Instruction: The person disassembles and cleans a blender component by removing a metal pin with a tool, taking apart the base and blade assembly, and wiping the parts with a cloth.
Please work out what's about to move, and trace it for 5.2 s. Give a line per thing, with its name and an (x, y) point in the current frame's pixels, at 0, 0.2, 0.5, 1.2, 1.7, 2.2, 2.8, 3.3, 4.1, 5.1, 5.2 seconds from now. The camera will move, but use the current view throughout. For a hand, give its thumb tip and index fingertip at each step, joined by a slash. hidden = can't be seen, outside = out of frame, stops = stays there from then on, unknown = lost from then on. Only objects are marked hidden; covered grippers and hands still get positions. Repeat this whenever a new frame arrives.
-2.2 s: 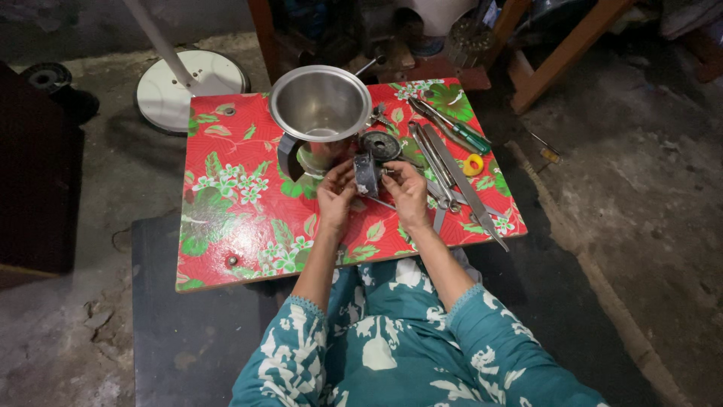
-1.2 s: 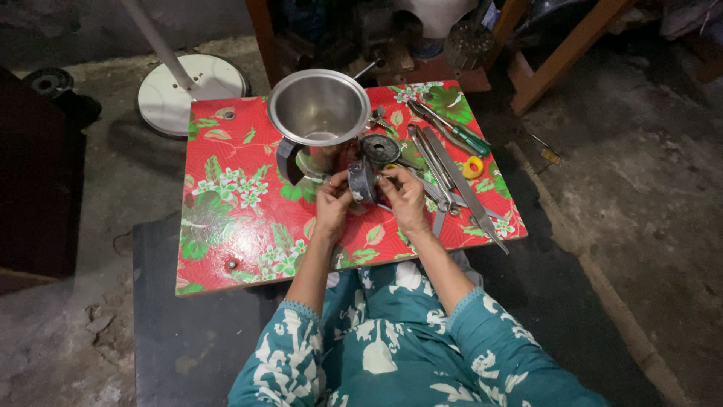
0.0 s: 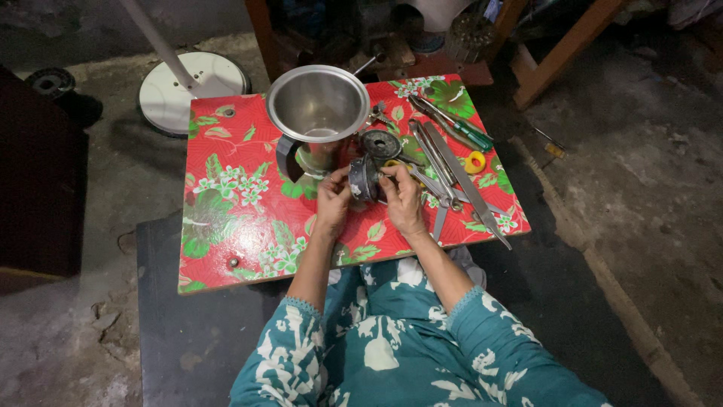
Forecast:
dark round blender base: (363, 180) (363, 179) (369, 178) (388, 174) (386, 177) (372, 184) (362, 183) stops
left hand: (356, 180)/(358, 168) (357, 180)/(358, 169) (361, 182)/(362, 168) (382, 191)/(353, 150) (383, 186)/(372, 167) (368, 188)/(370, 177) (356, 186)/(359, 170) (359, 180)/(361, 168) (350, 177)/(356, 167) stops
right hand: (381, 176)/(383, 172) (381, 176)/(384, 172) (386, 173)/(386, 168) (397, 176)/(388, 166) (395, 174)/(392, 166) (386, 179)/(389, 175) (375, 178)/(383, 171) (377, 157)/(381, 175) (409, 142)/(416, 140) (383, 174)/(377, 173) (379, 175)/(378, 175)

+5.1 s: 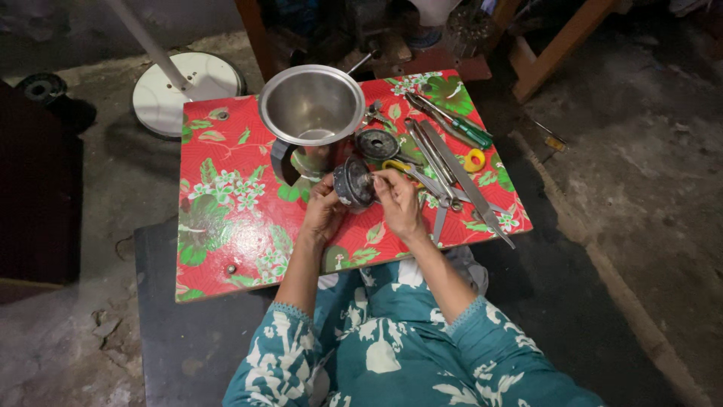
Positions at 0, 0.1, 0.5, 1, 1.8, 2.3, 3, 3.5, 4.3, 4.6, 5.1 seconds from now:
dark round blender base: (354, 184) (353, 186) (355, 186) (353, 186) (351, 190) (353, 191) (393, 158) (383, 176) (386, 186) stops
steel blender jar with black handle: (313, 120) (313, 120) (313, 120) (313, 120) (313, 120) (313, 120) (313, 120) (313, 120) (325, 131) (343, 144) (344, 154)
metal blender blade: (375, 114) (375, 114) (375, 114) (375, 114) (375, 114) (375, 114) (375, 114) (375, 114) (385, 98) (362, 127) (340, 160)
left hand: (346, 188)/(350, 173) (345, 186)/(352, 174) (348, 187)/(353, 176) (348, 186)/(354, 177) (344, 190)/(353, 180) (345, 189)/(352, 179) (337, 182)/(355, 176) (338, 152)/(332, 146) (305, 155)/(285, 140) (310, 164)/(295, 143) (315, 172)/(300, 143)
right hand: (377, 180)/(371, 179) (373, 182)/(372, 181) (368, 189)/(371, 177) (366, 190)/(371, 176) (360, 192)/(368, 184) (363, 195)/(368, 179) (404, 153)/(411, 146) (384, 174)/(388, 161) (393, 110)/(396, 103) (381, 142)/(380, 127) (359, 156)/(353, 148)

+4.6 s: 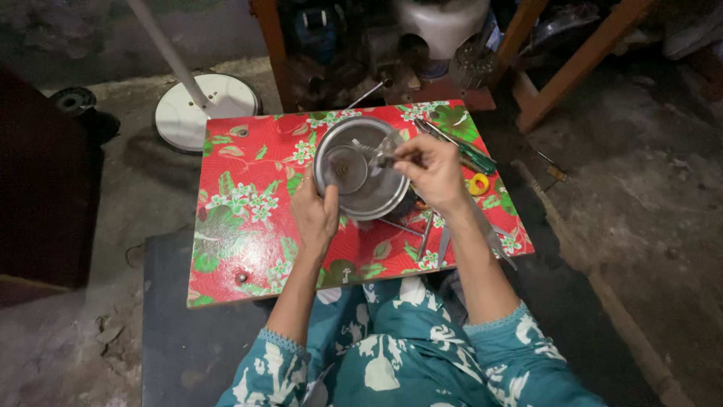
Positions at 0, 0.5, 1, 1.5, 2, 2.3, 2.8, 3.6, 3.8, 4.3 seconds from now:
steel blender jar with black handle: (361, 168) (362, 177) (333, 151) (343, 147) (337, 147) stops
metal blender blade: (382, 154) (360, 182) (437, 162) (412, 192) (402, 191) (400, 193) (408, 191) (403, 188) (395, 197) (395, 205)
left hand: (331, 184)/(319, 164) (336, 191)/(324, 164) (307, 159)/(297, 166) (298, 132)/(296, 148) (383, 214)/(362, 205) (389, 204)/(384, 190) (401, 198)/(401, 180) (396, 195)/(399, 184) (386, 198)/(383, 189) (385, 217)/(371, 209)
right hand: (397, 168)/(397, 154) (377, 179)/(372, 172) (454, 154)/(453, 154) (427, 186)/(426, 185) (416, 188)/(414, 186) (413, 191)/(409, 187) (414, 192)/(409, 191) (415, 200)/(408, 169) (406, 200)/(396, 188) (400, 202)/(395, 194)

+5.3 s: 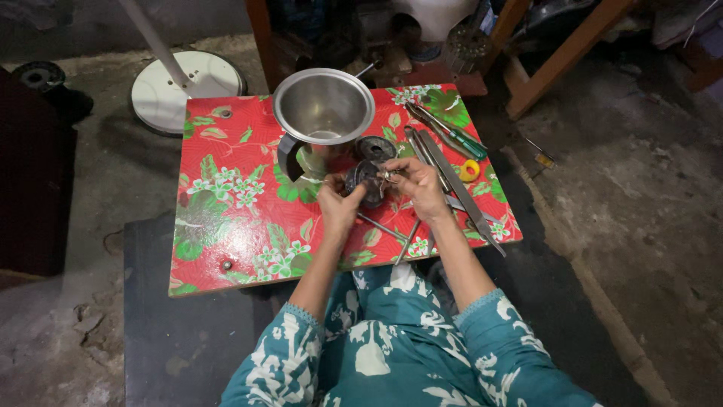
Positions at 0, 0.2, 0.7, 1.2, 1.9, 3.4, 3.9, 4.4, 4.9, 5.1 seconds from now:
right hand: (393, 177)/(390, 168) (390, 182)/(389, 172) (390, 183)/(389, 174) (389, 182)/(387, 172) (390, 177)/(394, 171) (390, 175)/(395, 172) (390, 170)/(400, 177) (379, 174)/(403, 187) (376, 182)/(392, 174) (377, 183)/(392, 175)

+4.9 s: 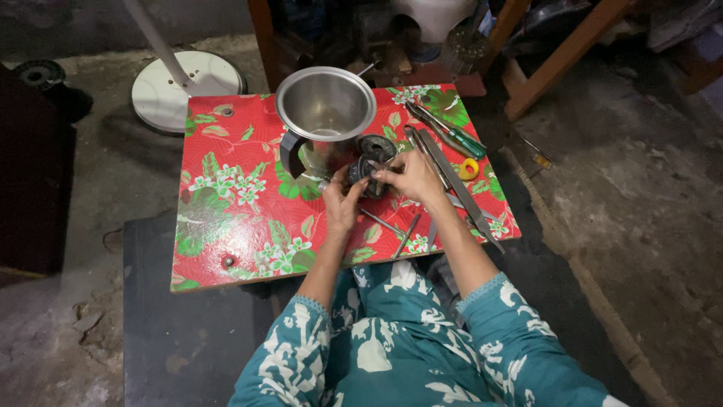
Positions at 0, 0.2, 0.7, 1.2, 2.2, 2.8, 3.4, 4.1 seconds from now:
left hand: (363, 182)/(357, 167) (363, 181)/(356, 165) (362, 180)/(356, 164) (363, 180)/(355, 164) (363, 180)/(354, 164) (369, 185)/(359, 174) (360, 170)/(357, 170) (364, 161)/(364, 168)
right hand: (375, 177)/(391, 169) (376, 178)/(391, 170) (376, 179)/(391, 170) (387, 169)/(395, 169) (390, 168)/(393, 166) (387, 167)/(395, 169) (380, 168)/(386, 171) (375, 177)/(381, 179)

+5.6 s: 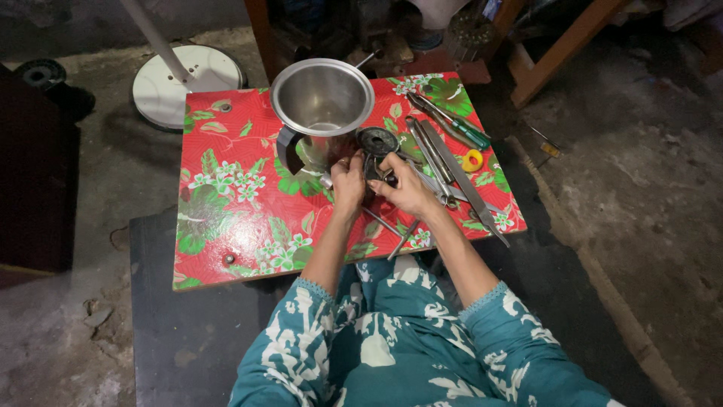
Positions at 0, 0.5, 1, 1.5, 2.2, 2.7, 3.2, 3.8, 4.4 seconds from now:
left hand: (358, 152)/(366, 165) (360, 153)/(362, 164) (360, 159)/(354, 147) (367, 164)/(358, 153) (359, 158)/(357, 153) (354, 151)/(357, 143) (374, 166)/(357, 152) (386, 195)/(355, 158) (392, 194)/(356, 156)
right hand: (372, 185)/(383, 172) (375, 178)/(380, 167) (384, 174)/(386, 156) (378, 173)/(376, 165) (374, 183)/(376, 165) (385, 175)/(403, 145) (386, 172)/(394, 157) (397, 185)/(393, 162) (405, 180)/(403, 158)

